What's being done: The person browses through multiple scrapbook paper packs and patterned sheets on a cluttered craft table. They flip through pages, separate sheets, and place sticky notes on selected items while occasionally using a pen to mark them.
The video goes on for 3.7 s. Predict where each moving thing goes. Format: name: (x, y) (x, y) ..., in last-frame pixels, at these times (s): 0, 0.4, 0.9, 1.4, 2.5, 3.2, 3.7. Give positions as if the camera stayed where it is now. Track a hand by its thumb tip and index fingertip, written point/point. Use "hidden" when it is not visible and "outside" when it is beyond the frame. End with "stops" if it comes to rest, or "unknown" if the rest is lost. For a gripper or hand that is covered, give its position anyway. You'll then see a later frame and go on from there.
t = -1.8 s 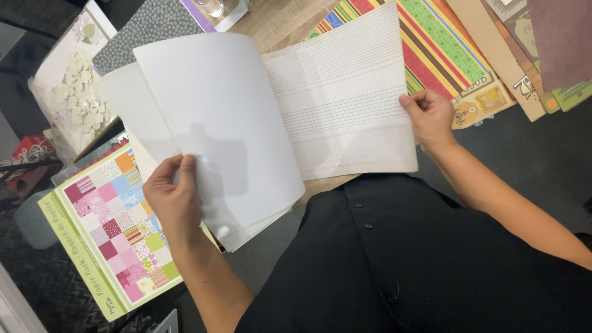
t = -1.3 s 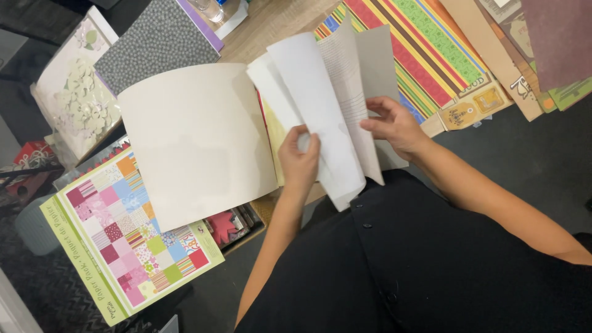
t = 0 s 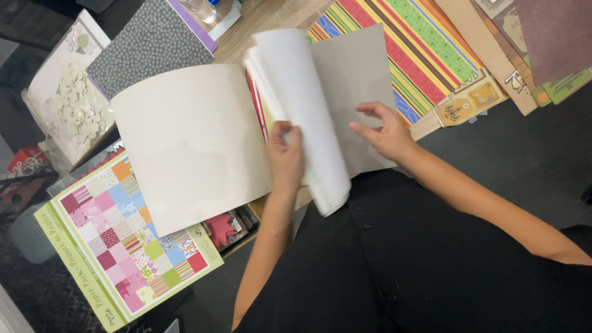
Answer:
Classics paper pad: (259, 134) (269, 131) (252, 132) (253, 137) (261, 133) (284, 126) (320, 116)
yellow lined paper sheet: (268, 120) (292, 115) (320, 108) (321, 152) (418, 65) (397, 102) (430, 85)
left hand: (295, 130)/(292, 125) (203, 146)/(136, 108) (313, 161)/(302, 144) (207, 58)/(210, 63) (295, 206)/(281, 200) (296, 193)/(298, 170) (281, 170)/(278, 162)
right hand: (352, 125)/(361, 108) (366, 109)/(361, 101) (370, 93)/(376, 89) (386, 129)/(378, 116) (470, 85)/(486, 70) (429, 115)/(438, 103) (442, 107)/(445, 99)

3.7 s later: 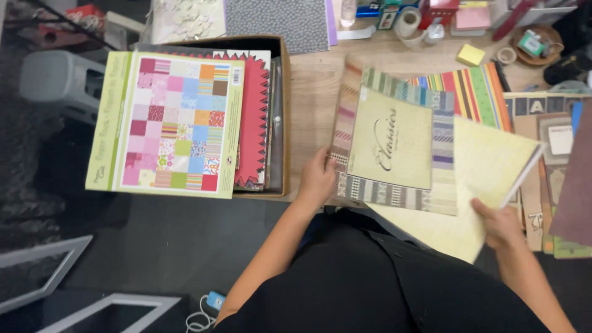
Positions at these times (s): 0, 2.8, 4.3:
Classics paper pad: (392, 141) outside hidden
yellow lined paper sheet: (472, 180) hidden (417, 142)
left hand: (334, 160)/(333, 152) outside (288, 143)/(293, 106)
right hand: (472, 202)/(476, 199) (187, 179)/(196, 173) (390, 194)/(400, 188)

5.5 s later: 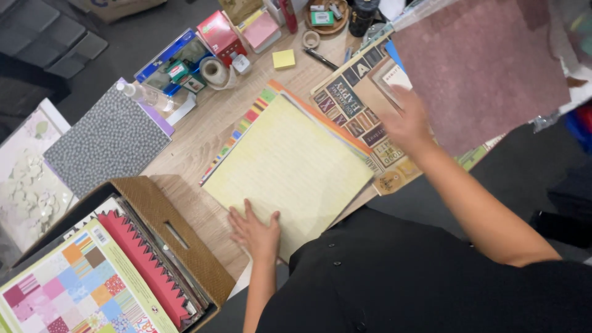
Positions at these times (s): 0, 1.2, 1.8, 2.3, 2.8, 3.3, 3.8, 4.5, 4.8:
yellow lined paper sheet: (287, 171) (241, 183) (261, 183) (258, 186) (226, 190) (258, 182) (245, 186) (248, 160) (249, 177)
purple leopard-print sheets: hidden hidden (317, 236) (317, 230) (295, 181) (318, 190) (348, 201) (344, 128) (164, 245)
stack of word-print and maroon papers: (421, 93) (412, 123) stops
multicolored striped sheets: (254, 116) (162, 248) stops
left hand: (279, 215)/(246, 201) (263, 247)/(267, 233) (279, 260)/(270, 237) (283, 254)/(269, 239) (251, 252)/(230, 244) (286, 258)/(273, 241) (230, 243)/(206, 227) (220, 238)/(186, 228) (225, 222)/(206, 214)
right hand: (378, 112)/(392, 87) (357, 180)/(355, 167) (347, 209)/(348, 191) (345, 207)/(345, 186) (347, 200)/(346, 182) (338, 167)/(328, 168) (332, 181)/(322, 170) (306, 168)/(308, 146) (300, 171)/(301, 142)

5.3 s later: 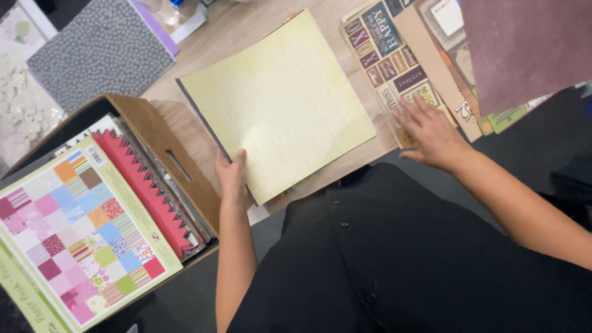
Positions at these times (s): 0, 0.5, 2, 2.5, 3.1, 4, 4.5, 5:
yellow lined paper sheet: (278, 106) (280, 114) (249, 108) (247, 115) (249, 111) (254, 113) stops
white finely patterned sheets: hidden hidden hidden hidden (321, 136) (329, 104) stops
purple leopard-print sheets: (199, 111) (202, 124) (314, 129) (318, 127) (311, 84) (315, 118) (317, 125) (315, 131)
stack of word-print and maroon papers: (453, 56) (457, 58) (448, 76) stops
left hand: (243, 148)/(228, 139) (241, 153)/(229, 146) (263, 163)/(250, 155) (302, 167)/(291, 145) (300, 165)/(290, 169) (329, 173)/(310, 151) (329, 175)/(310, 151) (334, 173)/(310, 151)
right hand: (401, 156)/(390, 114) (415, 148)/(401, 126) (363, 146)/(361, 116) (359, 144)/(362, 130) (337, 150)/(342, 126) (320, 133)/(320, 125) (330, 125)/(324, 129) (319, 122)/(317, 126)

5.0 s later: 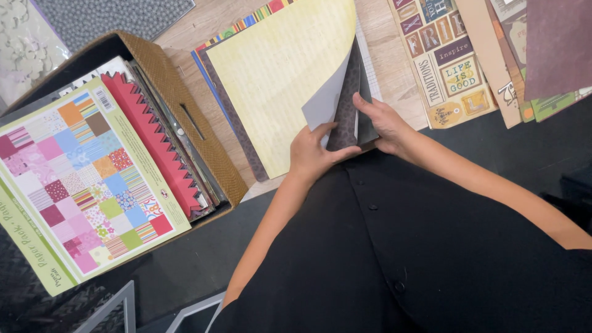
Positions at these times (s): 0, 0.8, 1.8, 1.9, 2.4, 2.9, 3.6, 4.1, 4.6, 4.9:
yellow lined paper sheet: (282, 79) (284, 80) (281, 82) (275, 81) (191, 77) (224, 63) (291, 61) (266, 51) (284, 75) (286, 75)
white finely patterned sheets: (370, 69) (370, 69) (370, 69) (370, 69) (303, 85) (308, 79) (350, 79) (382, 79) (373, 76) (374, 78)
purple leopard-print sheets: (348, 102) (346, 101) (341, 109) (334, 104) (306, 93) (271, 78) stops
left hand: (360, 150)/(336, 125) (353, 149)/(334, 124) (353, 147)/(338, 116) (351, 143)/(331, 110) (236, 138)/(212, 129) (258, 143)/(255, 124) (324, 136)/(325, 107) (280, 121)/(254, 101) (354, 158)/(333, 119) (355, 155)/(335, 119)
right hand: (351, 93)/(346, 98) (368, 91)/(349, 102) (356, 115)/(348, 103) (343, 121)/(336, 104) (340, 74)/(337, 35) (339, 45)/outside unknown

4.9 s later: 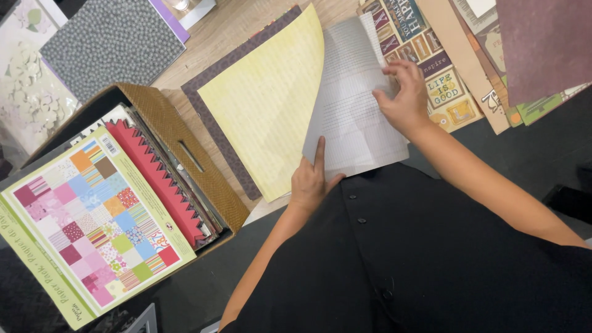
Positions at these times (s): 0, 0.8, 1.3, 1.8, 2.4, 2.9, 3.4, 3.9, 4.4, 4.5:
yellow lined paper sheet: (271, 104) (272, 104) (277, 102) (286, 105) (301, 128) (302, 114) (287, 135) (302, 60) (320, 123) (326, 122)
white finely patterned sheets: (352, 102) (358, 116) (363, 114) (370, 123) (384, 141) (441, 95) (404, 96) (415, 99) (356, 188) (362, 184)
stack of word-print and maroon papers: (486, 51) (486, 51) (486, 51) (486, 51) (486, 51) (486, 51) (486, 51) (486, 51) (486, 51) outside
left hand: (346, 172)/(321, 141) (324, 161)/(319, 152) (322, 161)/(315, 143) (333, 172)/(336, 159) (334, 204)/(343, 196) (232, 157)/(164, 141) (268, 148)/(241, 134) (214, 87)/(190, 67) (276, 87)/(278, 70) (280, 86)/(280, 67)
right hand: (376, 89)/(382, 74) (396, 147)/(405, 123) (393, 152)/(406, 127) (399, 134)/(395, 113) (378, 79)/(363, 92) (397, 99)/(398, 73) (373, 112)/(377, 90) (362, 144)/(351, 132) (457, 134)/(463, 136) (468, 120)/(471, 122)

